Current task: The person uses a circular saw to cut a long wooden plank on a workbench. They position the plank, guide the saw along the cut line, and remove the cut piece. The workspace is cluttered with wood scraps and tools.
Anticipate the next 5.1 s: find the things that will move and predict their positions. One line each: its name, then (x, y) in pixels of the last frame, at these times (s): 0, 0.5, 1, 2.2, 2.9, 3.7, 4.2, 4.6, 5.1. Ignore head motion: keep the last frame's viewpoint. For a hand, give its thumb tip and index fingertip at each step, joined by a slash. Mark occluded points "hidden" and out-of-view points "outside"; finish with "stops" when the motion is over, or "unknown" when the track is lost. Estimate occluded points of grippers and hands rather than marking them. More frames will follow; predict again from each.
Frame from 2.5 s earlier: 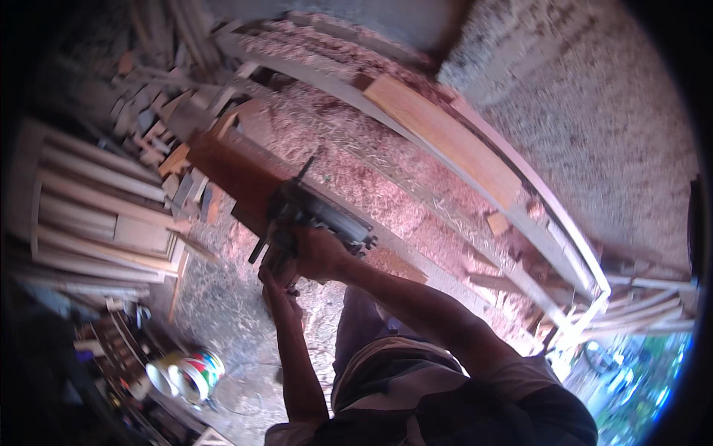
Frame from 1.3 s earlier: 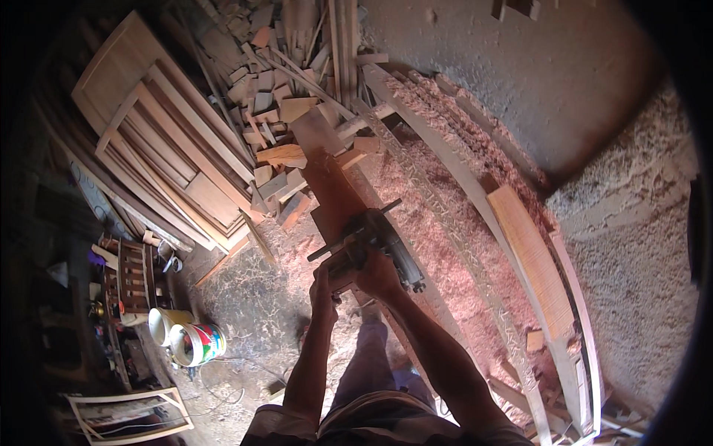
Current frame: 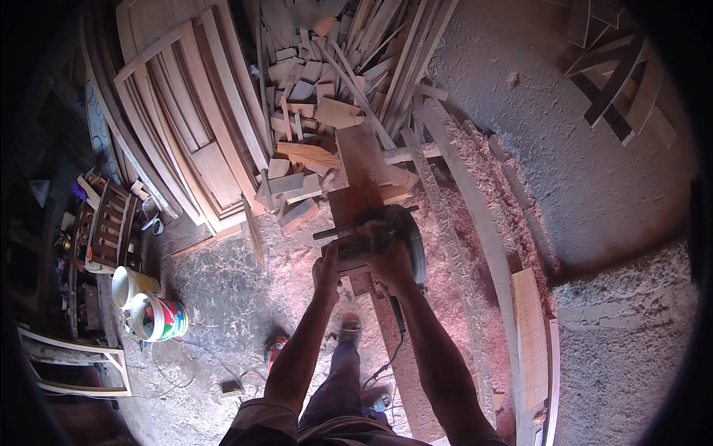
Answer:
circular saw with edge guide: (381, 242) (376, 221) (368, 201) (360, 175) (488, 336) outside outside outside outside
thin wooden offcut strip: hidden hidden hidden hidden (405, 237) (438, 314) (454, 295) (550, 407) hidden
left hand: (331, 242)/(340, 256) (326, 222)/(335, 239) (320, 204)/(331, 219) (313, 178)/(325, 189) (402, 303)/(409, 308) (431, 289)/(433, 290) (447, 263)/(450, 264) (551, 389)/(555, 387) unknown
right hand: (366, 256)/(373, 241) (360, 234)/(365, 220) (353, 214)/(359, 203) (348, 183)/(351, 176) (465, 377)/(481, 363) outside outside outside outside

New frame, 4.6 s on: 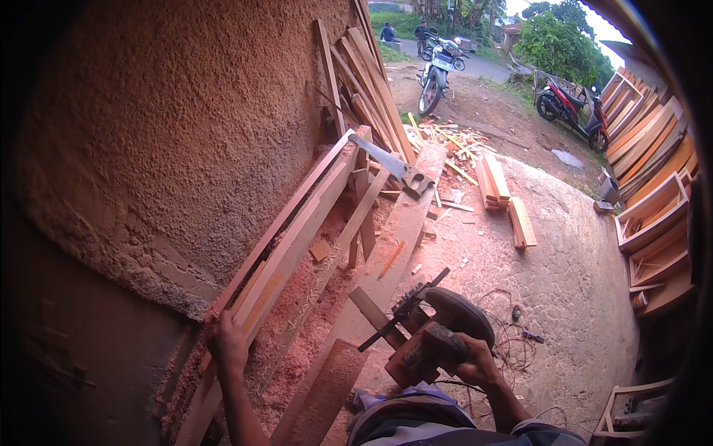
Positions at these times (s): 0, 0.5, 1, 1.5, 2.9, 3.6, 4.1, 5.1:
circular saw with edge guide: (438, 334) (477, 314) (463, 307) (453, 319) (395, 344) (334, 352) (357, 348) (482, 254)
reddish-brown wooden plank: (323, 396) (323, 396) (322, 423) (332, 423) (203, 410) (211, 399) (203, 390) (187, 404)
thin wooden offcut strip: (251, 292) (440, 94) hidden hidden hidden hidden hidden hidden
left hand: (235, 322)/(232, 318) (360, 138)/(349, 103) outside outside outside/(189, 437) (185, 431)/(188, 426) (173, 414)/(177, 422) (276, 247)/(267, 246)
right hand: (440, 362)/(444, 339) (476, 340)/(480, 320) (472, 318)/(468, 301) (465, 325)/(464, 310) (411, 358)/(413, 339) (343, 367)/(346, 343) (368, 366)/(367, 337) (487, 263)/(486, 252)

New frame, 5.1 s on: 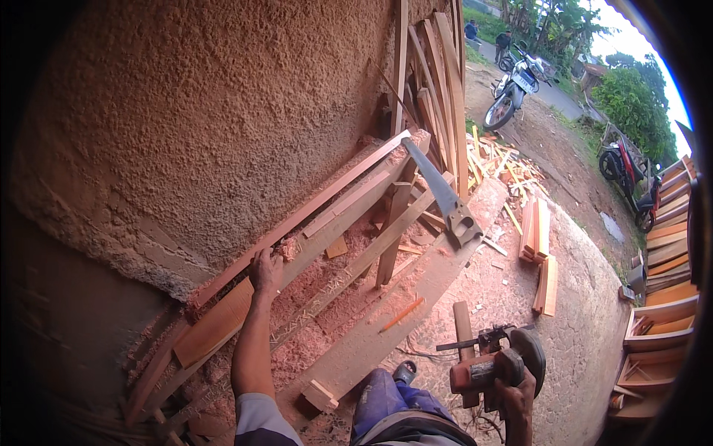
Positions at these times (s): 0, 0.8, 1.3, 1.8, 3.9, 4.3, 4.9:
circular saw with edge guide: (499, 365) (499, 348) (498, 340) (499, 340) (466, 356) (490, 346) (493, 349)
long pale wooden plank: (301, 214) (321, 201) (289, 184) (280, 229) (301, 416) (314, 410) (314, 396)
left hand: (279, 255)/(269, 249) (306, 227)/(302, 210) (283, 198)/(276, 181) (254, 281)/(234, 255) (278, 443)/(288, 428) (277, 445)/(288, 436) (262, 439)/(267, 429)
right hand: (499, 378)/(504, 364) (501, 354)/(512, 335) (501, 347)/(506, 330) (505, 341)/(503, 330) (443, 363)/(437, 357) (493, 340)/(490, 340) (503, 370)/(502, 353)

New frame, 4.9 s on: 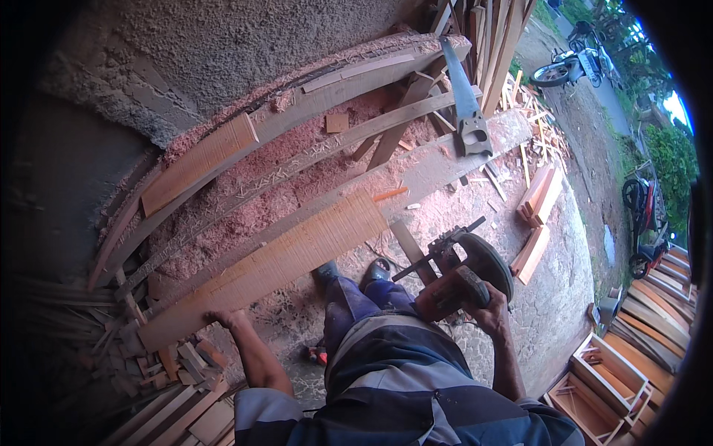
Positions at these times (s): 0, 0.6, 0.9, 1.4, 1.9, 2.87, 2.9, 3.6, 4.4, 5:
circular saw with edge guide: (462, 277) (456, 276) (457, 275) (457, 274) (455, 277) (464, 208) (462, 207) (416, 199) (408, 191) (406, 193)
long pale wooden plank: (267, 268) (264, 269) (262, 271) (259, 269) (263, 265) (254, 279) (255, 279) (252, 282) (259, 277) (259, 278)
left hand: (205, 305)/(213, 295) (280, 272)/(265, 271) (265, 280)/(264, 271) (333, 240)/(305, 246) (355, 228)/(333, 232) (334, 250)/(349, 243) (333, 250)/(349, 244) (362, 266)/(329, 239) (348, 255)/(328, 238) (343, 254)/(328, 238)
right hand: (465, 305)/(470, 286) (461, 309)/(464, 288) (463, 310)/(468, 287) (462, 307)/(465, 286) (462, 308)/(465, 286) (489, 249)/(487, 227) (484, 243)/(481, 221) (453, 207)/(428, 191) (447, 202)/(419, 190) (445, 201)/(423, 190)

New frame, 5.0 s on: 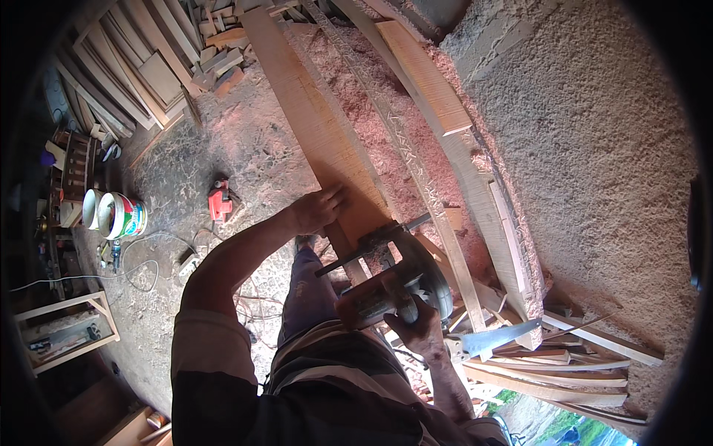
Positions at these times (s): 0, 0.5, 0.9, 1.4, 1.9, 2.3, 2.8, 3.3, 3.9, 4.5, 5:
circular saw with edge guide: (396, 279) (395, 278) (390, 269) (382, 253) (371, 236) (363, 219) (354, 203) (354, 200) (346, 183) (334, 159) (325, 142)
long pale wooden plank: (315, 125) (315, 124) (314, 124) (311, 119) (307, 114) (305, 109) (300, 108) (297, 131) stops
left hand: (330, 215)/(347, 200) (326, 221)/(346, 200) (319, 223)/(349, 199) (313, 205)/(331, 163) (307, 194)/(330, 162) (297, 185)/(311, 139) (293, 170)/(307, 138) (283, 214)/(295, 216) (276, 188)/(291, 193) (265, 165)/(278, 173) (260, 141)/(271, 147)
right hand: (387, 319)/(397, 297) (389, 320)/(397, 291) (386, 313)/(393, 285) (377, 297)/(386, 264) (367, 278)/(377, 242) (358, 259)/(368, 225) (345, 238)/(357, 205) (333, 222)/(338, 190) (315, 199)/(323, 165) (303, 172)/(308, 150) (294, 148)/(297, 127)

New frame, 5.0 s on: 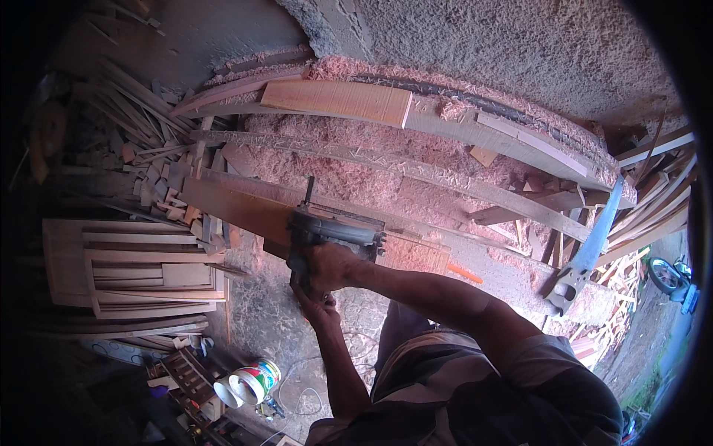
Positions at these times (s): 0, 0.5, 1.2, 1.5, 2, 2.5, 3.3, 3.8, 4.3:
circular saw with edge guide: (331, 240) (311, 232) (290, 226) (280, 222) (264, 218) (253, 212) (233, 205) (225, 201) (211, 198)
left hand: (291, 284)/(302, 275) (275, 276)/(287, 268) (264, 266)/(264, 257) (260, 261)/(256, 255) (237, 257)/(251, 249) (234, 248)/(236, 244) (210, 240)/(223, 236) (208, 236)/(216, 234) (195, 231)/(210, 229)
right hand: (314, 279)/(300, 258) (289, 270)/(288, 255) (268, 259)/(261, 243) (255, 252)/(251, 238) (246, 244)/(239, 231) (231, 238)/(224, 224) (212, 227)/(208, 218) (202, 224)/(199, 215) (199, 215)/(194, 205)

